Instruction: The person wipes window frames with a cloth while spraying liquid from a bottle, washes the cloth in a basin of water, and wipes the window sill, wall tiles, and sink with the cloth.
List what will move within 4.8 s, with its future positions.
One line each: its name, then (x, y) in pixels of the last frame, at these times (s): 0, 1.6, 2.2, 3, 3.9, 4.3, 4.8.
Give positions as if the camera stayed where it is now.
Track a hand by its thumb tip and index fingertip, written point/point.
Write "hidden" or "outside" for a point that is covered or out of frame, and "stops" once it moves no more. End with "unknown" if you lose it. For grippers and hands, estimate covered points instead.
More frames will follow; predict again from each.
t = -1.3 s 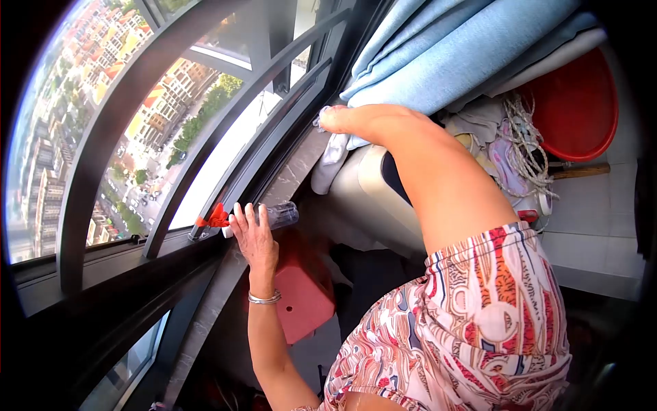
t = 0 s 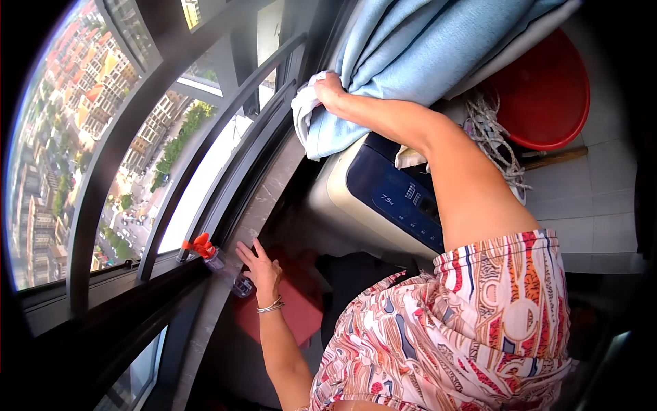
white cloth: (307, 105) (345, 1) (336, 45) outside (297, 109) (286, 120) (288, 123)
left hand: (275, 263)/(254, 239) (279, 262)/(252, 240) (282, 261)/(252, 240) (283, 258)/(251, 241) (284, 288)/(269, 275) (288, 294)/(278, 284) (298, 309)/(288, 300)
right hand: (319, 80)/(317, 79) outside (350, 11)/(356, 1) unknown

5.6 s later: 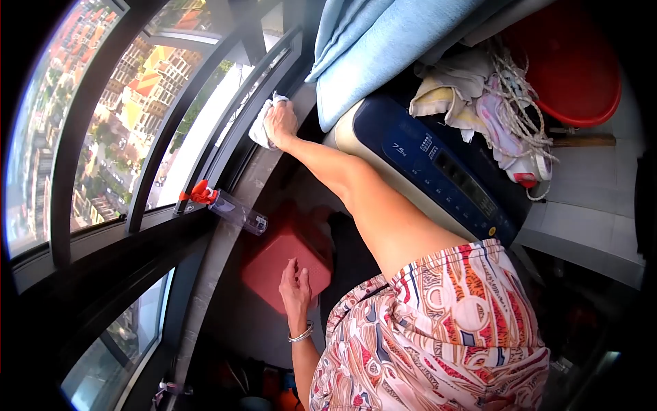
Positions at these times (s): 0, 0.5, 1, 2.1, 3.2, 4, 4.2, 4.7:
white cloth: (264, 123) (273, 166) (280, 224) (283, 94) (280, 121) (219, 212) (235, 215) (255, 170)
clear spray bottle with red trigger: (230, 209) (230, 209) (230, 209) (230, 209) (230, 209) (227, 235) (226, 239) (227, 228)
left hand: (303, 270)/(293, 259) (280, 230)/(286, 219) (256, 217)/(254, 200) (273, 265)/(270, 255) (263, 209)/(235, 213) (240, 250)/(242, 242) (239, 256)/(244, 248) (241, 244)/(245, 237)
right hand: (271, 107)/(275, 105) (285, 150)/(268, 141) (317, 219)/(312, 228) (293, 75)/(303, 71) (278, 97)/(287, 84) (225, 226)/(217, 212) (230, 228)/(228, 220) (251, 178)/(249, 172)

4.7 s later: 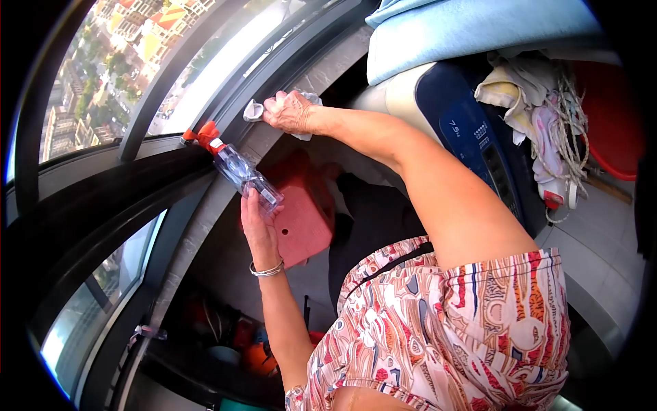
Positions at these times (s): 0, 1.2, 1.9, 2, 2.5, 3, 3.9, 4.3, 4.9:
white cloth: (282, 111) (347, 50) (298, 104) (289, 111) (307, 100) (375, 53) (372, 51) (325, 97) (352, 42)
clear spray bottle with red trigger: (239, 170) (248, 148) (248, 145) (245, 147) (249, 155) (243, 149) stops
left hand: (253, 190)/(258, 183) (267, 164)/(264, 156) (265, 158)/(260, 152) (262, 161)/(259, 155) (265, 172)/(263, 165) (294, 203)/(290, 198) (303, 203)/(301, 198) (279, 190)/(265, 187) (278, 157)/(256, 157)
right hand: (276, 118)/(275, 112) (364, 24)/(377, 17) (292, 111)/(293, 93) (283, 125)/(280, 108) (308, 94)/(308, 84) (375, 36)/(382, 39) (371, 42)/(371, 42) (339, 85)/(342, 82) (351, 24)/(352, 23)

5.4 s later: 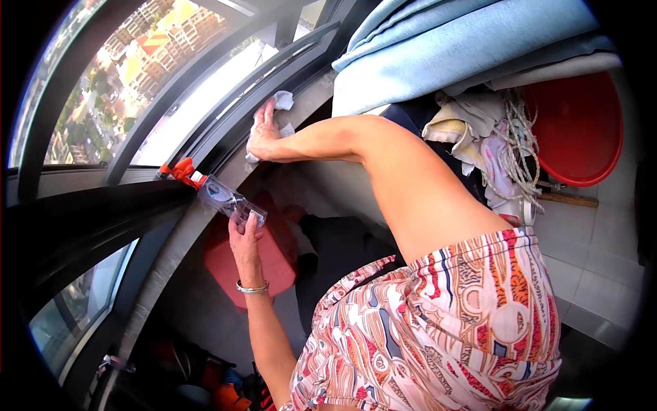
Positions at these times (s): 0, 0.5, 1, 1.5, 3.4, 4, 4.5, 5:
white cloth: (271, 123) (292, 118) (269, 153) (211, 215) (153, 294) (166, 235) (203, 278) (186, 230)
clear spray bottle with red trigger: (221, 195) (227, 188) (220, 200) (217, 182) (186, 252) stops
left hand: (252, 214)/(240, 210) (257, 207)/(247, 202) (240, 222)/(239, 207) (248, 200)/(230, 198) (295, 351)/(295, 345) (317, 356)/(317, 351) (336, 376)/(334, 371) (330, 375)/(330, 371)
right hand: (256, 137)/(258, 109) (287, 107)/(290, 101) (243, 165)/(254, 142) (201, 238)/(186, 226) (140, 305)/(130, 301) (181, 240)/(161, 233) (163, 271)/(159, 270) (161, 225)/(154, 218)

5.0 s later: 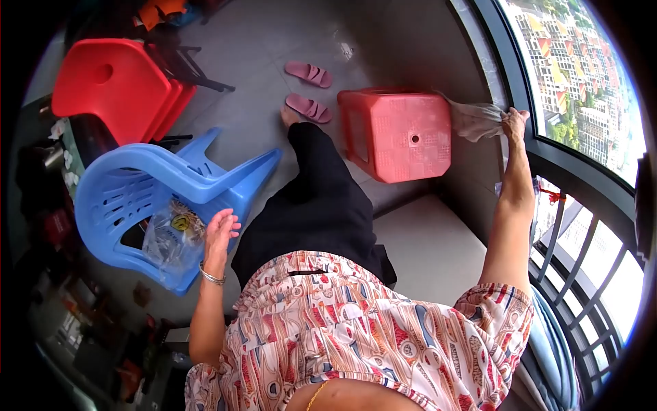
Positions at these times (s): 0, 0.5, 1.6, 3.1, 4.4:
white cloth: (476, 118) (474, 117) (473, 119) outside hidden
left hand: (229, 215)/(230, 211) (237, 191)/(239, 188) (247, 160)/(249, 158) (186, 80)/(188, 85) unknown
right hand: (502, 111)/(508, 108) (498, 111)/(506, 108) (498, 112)/(505, 110) outside unknown

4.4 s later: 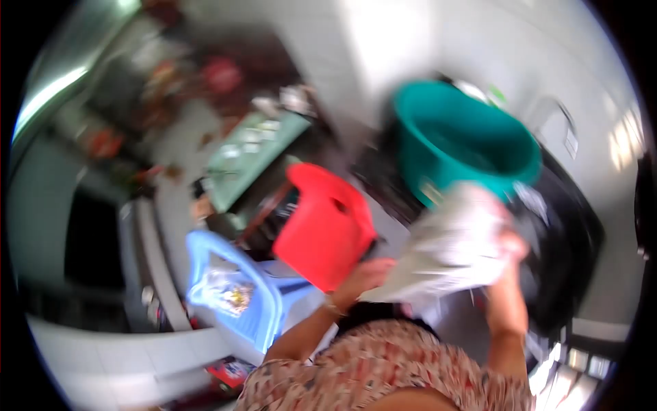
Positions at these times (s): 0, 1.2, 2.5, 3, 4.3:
white cloth: (452, 247) (464, 152) (460, 117) (474, 167) (504, 105)
left hand: (386, 279)/(398, 275) (456, 102)/(454, 110) (451, 106)/(464, 114) (460, 119)/(455, 130) (487, 88)/(505, 94)
right hand: (494, 240)/(458, 193) (466, 149)/(464, 146) (459, 81)/(456, 86) (476, 167)/(474, 163) (515, 72)/(503, 76)

